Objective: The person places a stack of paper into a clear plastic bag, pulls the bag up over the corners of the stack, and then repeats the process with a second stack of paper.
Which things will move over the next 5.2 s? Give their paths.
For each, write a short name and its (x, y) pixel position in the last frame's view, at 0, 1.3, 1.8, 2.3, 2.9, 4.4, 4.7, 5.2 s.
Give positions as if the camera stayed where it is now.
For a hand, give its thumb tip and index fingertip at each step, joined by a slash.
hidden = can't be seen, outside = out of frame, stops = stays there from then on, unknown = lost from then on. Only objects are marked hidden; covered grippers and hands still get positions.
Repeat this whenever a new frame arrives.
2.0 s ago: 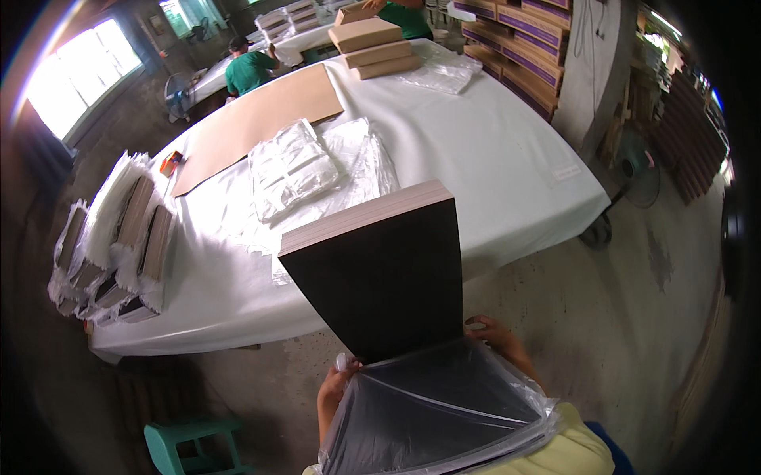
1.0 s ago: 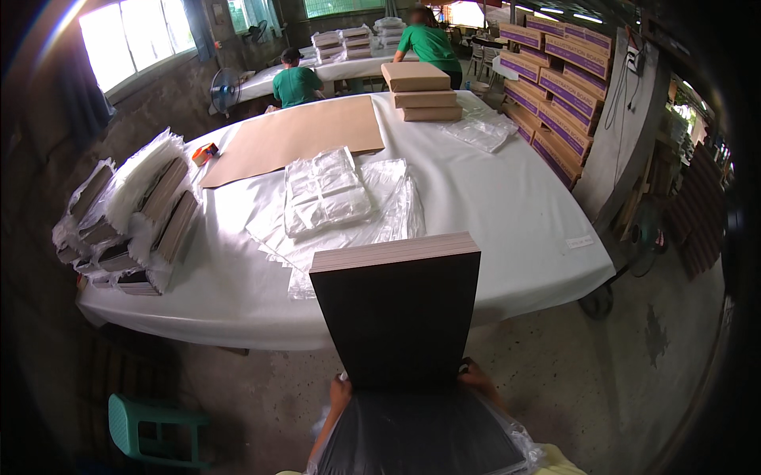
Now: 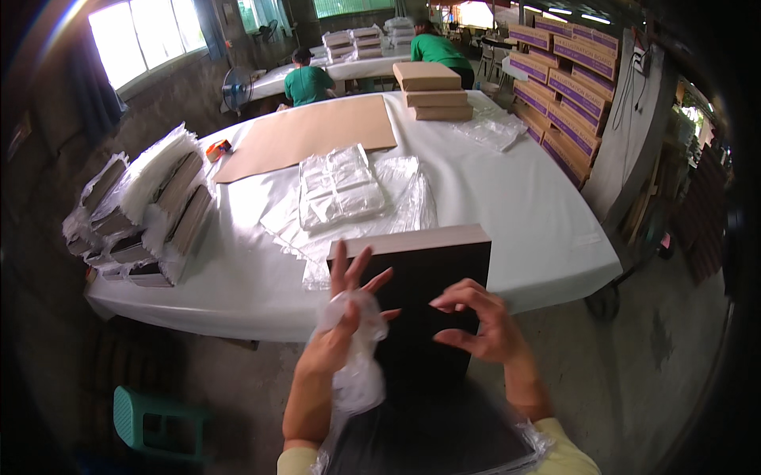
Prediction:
bunch of clear plastic bags: (356, 350) (349, 377) (287, 366) (406, 354) (383, 389) (278, 372) (315, 390) (314, 376)
clear plastic bag: hidden (406, 325) (396, 354) (434, 341) (458, 362) (377, 364) (426, 341) (418, 356)
left hand: (350, 306)/(340, 245) (254, 324)/(271, 343) (244, 341)/(265, 316) (416, 334)/(422, 322) (409, 427)/(431, 391) (288, 376)/(315, 343) (342, 404)/(355, 352) (337, 379)/(332, 339)
right hand: (438, 338)/(443, 302) (476, 289)/(479, 277) (452, 306)/(456, 304) (440, 320)/(445, 320) (505, 275)/(502, 299) (448, 361)/(444, 366) (527, 291)/(499, 290) (501, 369)/(481, 321)

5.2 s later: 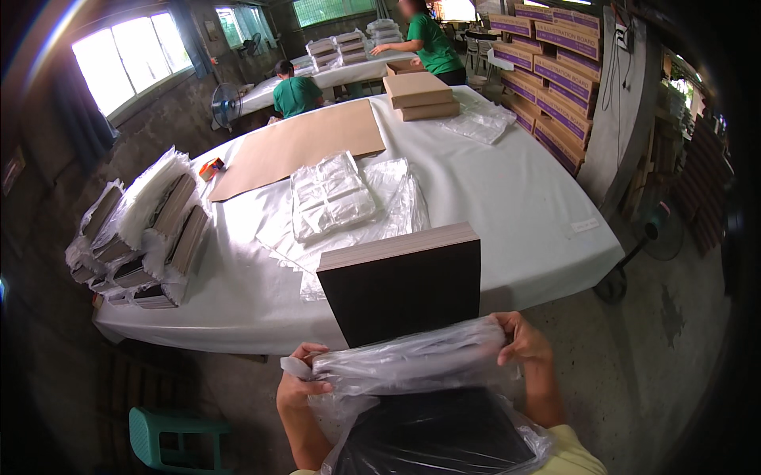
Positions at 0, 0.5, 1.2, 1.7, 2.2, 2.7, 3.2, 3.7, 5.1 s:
bunch of clear plastic bags: (312, 386) (323, 322) (318, 349) (330, 384) (324, 395) (361, 383) (345, 383) hidden (362, 390)
clear plastic bag: (410, 360) (404, 309) (405, 314) (409, 329) (419, 351) (430, 401) (431, 415) (434, 427) (433, 446)
black and white paper sheet: (404, 303) (404, 303) (406, 338) (411, 357) (414, 374) (429, 403) (430, 416) (433, 427) (433, 446)
left hand: (334, 388)/(326, 349) (317, 329)/(306, 291) (313, 326)/(308, 306) (302, 333)/(317, 342) (320, 365)/(340, 343) (381, 394)/(379, 373) (360, 386)/(362, 385) (366, 379)/(361, 375) (398, 371)/(370, 300)
right hand: (495, 366)/(473, 320) (478, 280)/(487, 250) (481, 279)/(492, 257) (507, 294)/(505, 285) (518, 332)/(504, 288) (493, 372)/(491, 343) (478, 376)/(476, 362) (461, 376)/(469, 351) (385, 392)/(381, 356)

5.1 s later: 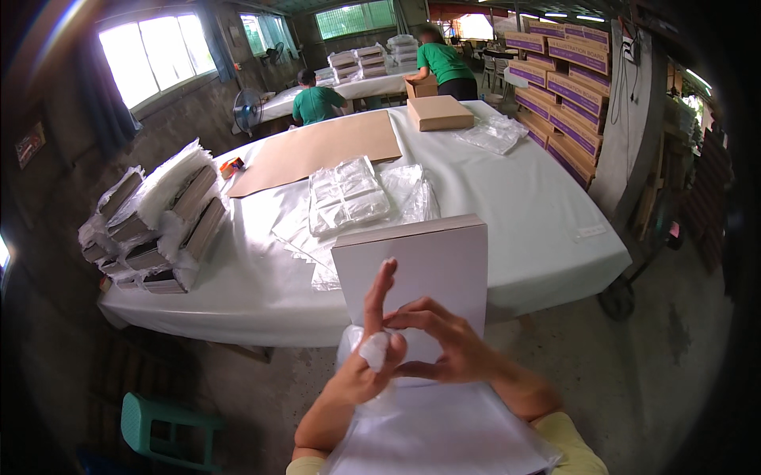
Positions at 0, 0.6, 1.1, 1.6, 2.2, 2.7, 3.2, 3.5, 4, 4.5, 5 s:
bunch of clear plastic bags: (371, 356) (407, 336) (409, 344) (405, 344) (394, 343) (390, 348) (368, 344) (399, 352) (394, 349) (371, 348) (378, 353)
clear plastic bag: hidden hidden hidden hidden hidden (450, 336) (422, 350) (429, 357) (430, 324) (422, 339) (421, 346)
left hand: (408, 338)/(385, 265) (401, 329)/(403, 322) (398, 333)/(402, 325) (408, 338)/(410, 322) (417, 337)/(399, 319) (419, 340)/(408, 340) (380, 321)/(370, 330) (432, 343)/(406, 322) (420, 333)/(412, 328) (392, 331)/(390, 335) (392, 335)/(392, 341)
right hand: (393, 366)/(392, 325) (420, 335)/(435, 307) (434, 323)/(437, 324) (429, 321)/(435, 298) (435, 326)/(422, 311) (420, 338)/(436, 310) (407, 332)/(413, 297) (426, 313)/(427, 294) (440, 313)/(454, 292) (428, 326)/(436, 301) (419, 340)/(428, 294)

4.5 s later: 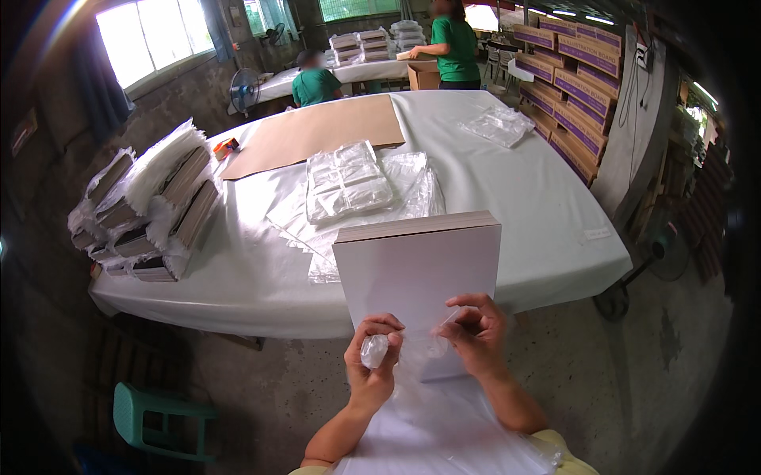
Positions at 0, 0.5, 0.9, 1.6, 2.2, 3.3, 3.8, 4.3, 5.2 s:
bunch of clear plastic bags: (376, 353) (383, 358) (365, 356) (404, 358) (398, 360) (388, 424) (345, 426) (360, 429) (359, 395)
clear plastic bag: (430, 344) (430, 351) (426, 341) (441, 347) (440, 340) (478, 359) (428, 371) (439, 373) (449, 364)
left hand: (399, 335)/(397, 339) (399, 339)/(398, 345) (379, 335)/(381, 340) (438, 358)/(416, 320) (416, 354)/(419, 336) (361, 470)/(440, 407) (305, 442)/(411, 396) (294, 431)/(386, 413) (330, 434)/(390, 403)
right hand: (438, 330)/(446, 303) (428, 346)/(439, 295) (459, 329)/(471, 270) (434, 342)/(434, 334) (434, 335)/(442, 331) (531, 275)/(525, 279) (506, 363)/(486, 381) (536, 378)/(483, 330) (576, 330)/(512, 282)

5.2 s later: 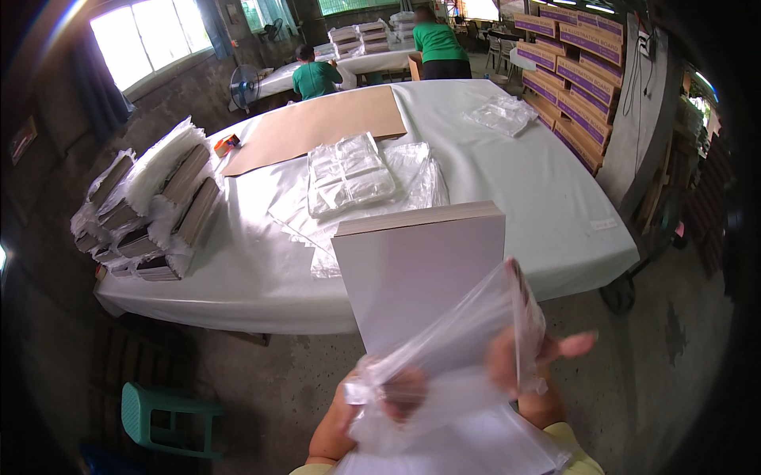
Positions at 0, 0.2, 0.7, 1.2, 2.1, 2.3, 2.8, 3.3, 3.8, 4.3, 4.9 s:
bunch of clear plastic bags: (360, 394) (312, 393) (345, 367) (342, 288) (338, 353) (332, 361) (346, 367) (363, 367) (356, 378) (354, 377) (356, 367)
clear plastic bag: (452, 362) (415, 372) (432, 329) (420, 262) (437, 306) (439, 328) (444, 360) (446, 376) (447, 428) stops
black and white paper sheet: (422, 283) (422, 283) (422, 283) (425, 304) (423, 341) (417, 355) (430, 387) (440, 381) (442, 429) stops
left hand: (331, 433)/(391, 402) (304, 425)/(341, 398) (355, 346)/(347, 319) (338, 272)/(334, 230) (339, 304)/(340, 319) (351, 328)/(354, 324) (377, 381)/(381, 347) (381, 368)/(381, 362) (370, 373)/(371, 371) (367, 372)/(371, 370) (358, 366)/(358, 360)
right hand: (582, 325)/(517, 276) (542, 375)/(485, 321) (525, 330)/(525, 274) (506, 251)/(504, 217) (525, 269)/(541, 263) (539, 316)/(543, 274) (528, 341)/(515, 298) (512, 350)/(502, 337) (490, 371)/(488, 360) (491, 367)/(489, 354) (486, 365)/(487, 353)

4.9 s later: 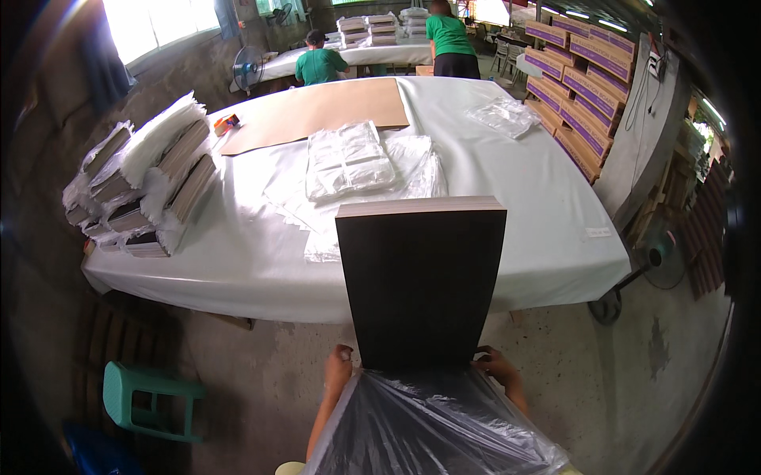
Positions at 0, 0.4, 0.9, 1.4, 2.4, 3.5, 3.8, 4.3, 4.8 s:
bunch of clear plastic bags: (346, 355) (342, 333) (416, 334) (419, 336) (408, 347) (411, 352) (408, 351) (389, 352) (352, 329)
clear plastic bag: (430, 427) (443, 438) stops
clear plastic bag: hidden hidden hidden hidden (440, 328) (450, 325) (445, 328) (435, 328) (409, 348)
black and white paper sheet: (428, 427) (443, 437) stops
left hand: (347, 354)/(348, 347) (327, 285)/(347, 252) (433, 322)/(430, 294) (444, 325)/(435, 302) (424, 319)/(401, 327) (434, 328)/(412, 339) (433, 330)/(410, 339) (399, 325)/(382, 332) (395, 332)/(348, 293)
right hand: (476, 362)/(478, 351) (480, 323)/(489, 298) (441, 303)/(442, 297) (451, 309)/(452, 306) (452, 310)/(448, 304) (448, 324)/(451, 304) (445, 332)/(449, 300) (454, 315)/(461, 300) (447, 318)/(449, 308)

